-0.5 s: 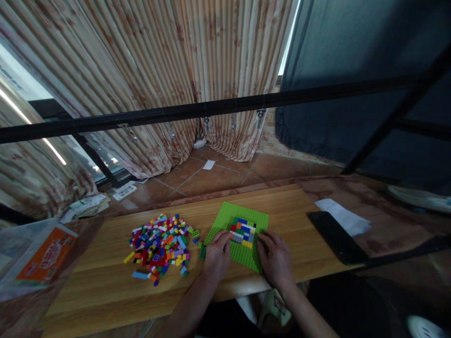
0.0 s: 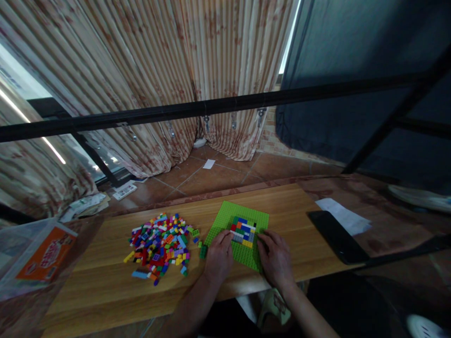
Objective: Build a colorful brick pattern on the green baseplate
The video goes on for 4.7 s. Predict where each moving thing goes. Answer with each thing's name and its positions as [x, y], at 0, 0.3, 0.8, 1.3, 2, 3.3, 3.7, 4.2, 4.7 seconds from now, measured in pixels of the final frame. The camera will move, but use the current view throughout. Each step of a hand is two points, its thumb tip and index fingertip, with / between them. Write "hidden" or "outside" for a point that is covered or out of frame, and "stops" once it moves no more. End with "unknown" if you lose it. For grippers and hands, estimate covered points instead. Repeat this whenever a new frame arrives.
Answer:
orange brick: [232, 235] [231, 234] [232, 233] [231, 234] [230, 233] [231, 233] [225, 225] stops
dark green brick: [204, 251] [204, 251] [204, 251] [204, 251] [204, 251] [204, 251] [203, 251] [203, 251] [228, 243]
left hand: [227, 243]/[236, 235] [227, 243]/[236, 235] [226, 246]/[236, 236] [227, 239]/[232, 232] [226, 235]/[230, 230] [228, 234]/[234, 231] [216, 257]/[222, 246] [203, 255]/[205, 247] [226, 248]/[232, 242]
right hand: [260, 242]/[257, 237] [260, 243]/[257, 237] [260, 243]/[257, 237] [260, 242]/[257, 237] [260, 243]/[257, 237] [260, 242]/[256, 236] [261, 252]/[261, 244] [242, 262]/[240, 253] [243, 261]/[240, 253]

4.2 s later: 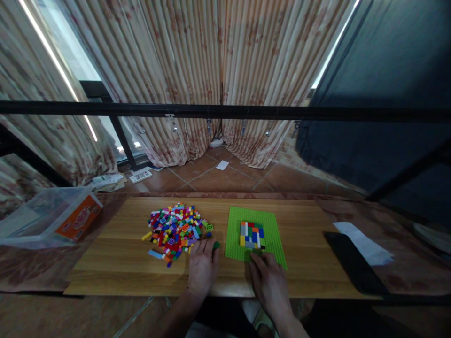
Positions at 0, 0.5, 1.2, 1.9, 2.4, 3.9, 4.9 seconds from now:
dark green brick: [216, 245] [242, 243] [245, 238] stops
left hand: [215, 249]/[218, 242] [238, 247]/[245, 243] [246, 243]/[250, 242] [247, 246]/[250, 243] [232, 253]/[239, 239] [184, 240]/[188, 233] [200, 238]/[202, 229]
right hand: [252, 264]/[250, 255] [253, 264]/[250, 255] [258, 262]/[253, 253] [254, 253]/[248, 238] [272, 255]/[269, 239] [271, 256]/[270, 247] [271, 256]/[269, 246]

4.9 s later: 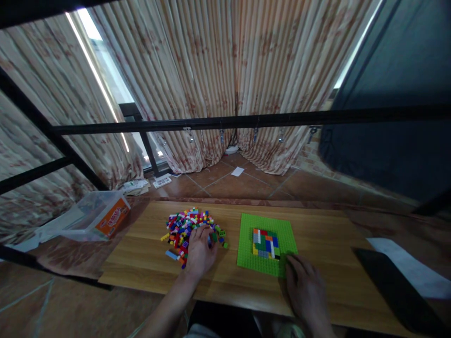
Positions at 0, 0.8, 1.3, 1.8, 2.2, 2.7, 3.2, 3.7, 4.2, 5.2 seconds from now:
green brick: [213, 238] [244, 260] [243, 264] [244, 270] [263, 253] stops
left hand: [213, 243]/[215, 233] [245, 266]/[249, 262] [239, 268]/[248, 265] [239, 273]/[248, 272] [260, 257]/[267, 254] [264, 258]/[270, 256] [266, 258]/[268, 260] [225, 262]/[233, 252] [205, 265]/[210, 256] [198, 232]/[202, 228]

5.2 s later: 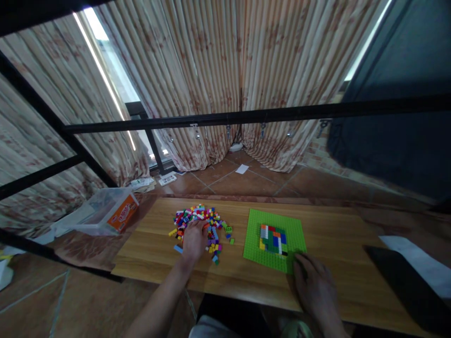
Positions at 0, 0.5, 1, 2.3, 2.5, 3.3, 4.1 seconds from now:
orange brick: hidden [254, 244] [263, 244] stops
left hand: [205, 228]/[209, 224] [252, 243]/[257, 245] [261, 241]/[267, 244] [261, 241]/[263, 247] [261, 241]/[263, 248] [260, 251]/[265, 236] [265, 254]/[266, 235]

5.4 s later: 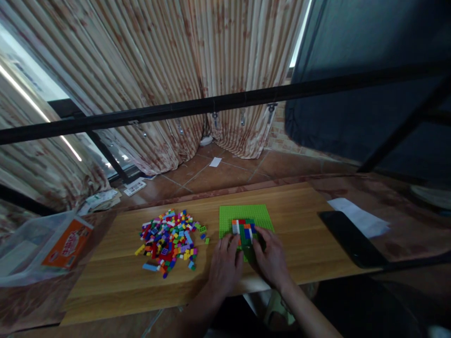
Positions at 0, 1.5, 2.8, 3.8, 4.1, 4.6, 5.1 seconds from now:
left hand: [238, 253]/[239, 235] [199, 239]/[204, 234] [206, 246]/[212, 242] [232, 240]/[239, 234] [231, 238]/[239, 234] stops

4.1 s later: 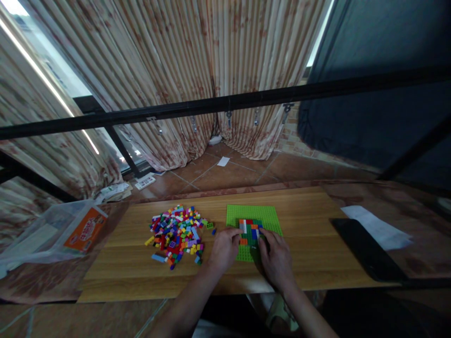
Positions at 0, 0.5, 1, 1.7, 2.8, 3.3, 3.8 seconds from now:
green baseplate: [254, 233] [254, 233] [254, 233] [254, 233] [254, 233] [254, 232] [264, 233]
left hand: [238, 236]/[246, 233] [238, 234]/[245, 234] [239, 233]/[244, 235] [238, 234]/[241, 237] [238, 236]/[239, 238] [234, 235]/[241, 235] [242, 242]/[240, 218]
right hand: [260, 239]/[258, 229] [260, 239]/[259, 230] [260, 239]/[258, 229] [260, 239]/[258, 230] [261, 240]/[258, 230] [263, 239]/[259, 229] [263, 263]/[259, 250]

